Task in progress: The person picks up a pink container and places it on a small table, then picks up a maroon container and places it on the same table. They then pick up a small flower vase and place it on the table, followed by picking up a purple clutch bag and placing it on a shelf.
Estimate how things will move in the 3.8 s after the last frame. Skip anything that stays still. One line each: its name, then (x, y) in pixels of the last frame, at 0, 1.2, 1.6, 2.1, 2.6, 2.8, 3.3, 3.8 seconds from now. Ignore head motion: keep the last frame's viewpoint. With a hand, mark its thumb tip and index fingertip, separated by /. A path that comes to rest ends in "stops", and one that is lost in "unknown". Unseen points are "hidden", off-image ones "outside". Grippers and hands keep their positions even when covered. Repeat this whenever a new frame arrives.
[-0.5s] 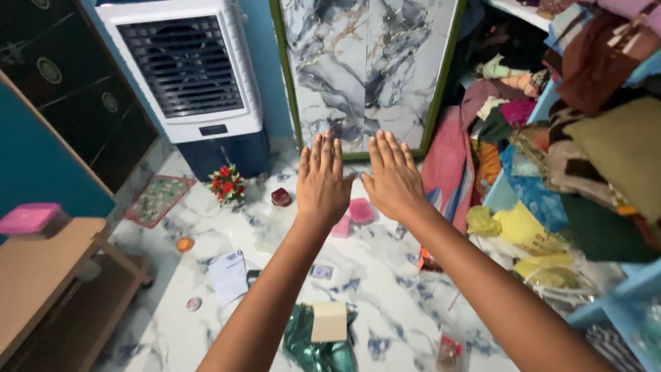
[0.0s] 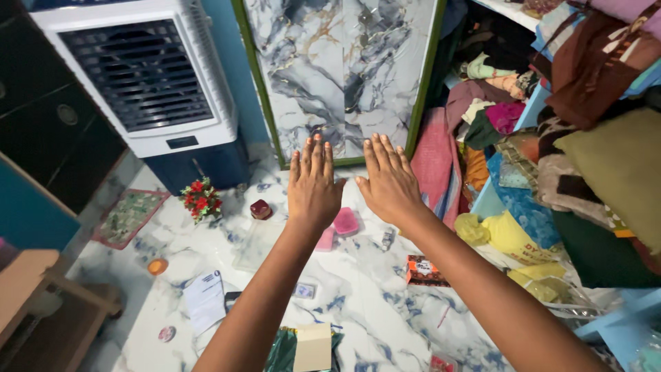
maroon container: hidden (382, 167) (382, 167) (382, 167) (382, 167) (382, 167) (386, 178) (384, 182)
left hand: (344, 181)/(325, 142) (376, 86)/(365, 60) (385, 68)/(374, 45) (385, 73)/(377, 54) (387, 115)/(381, 101) (384, 146)/(379, 136) (380, 184)/(373, 175) (374, 188)/(367, 187)
right hand: (357, 179)/(369, 141) (380, 95)/(384, 70) (389, 74)/(393, 53) (387, 84)/(390, 69) (388, 134)/(392, 121) (386, 165)/(389, 153) (381, 188)/(393, 175) (383, 182)/(393, 175)

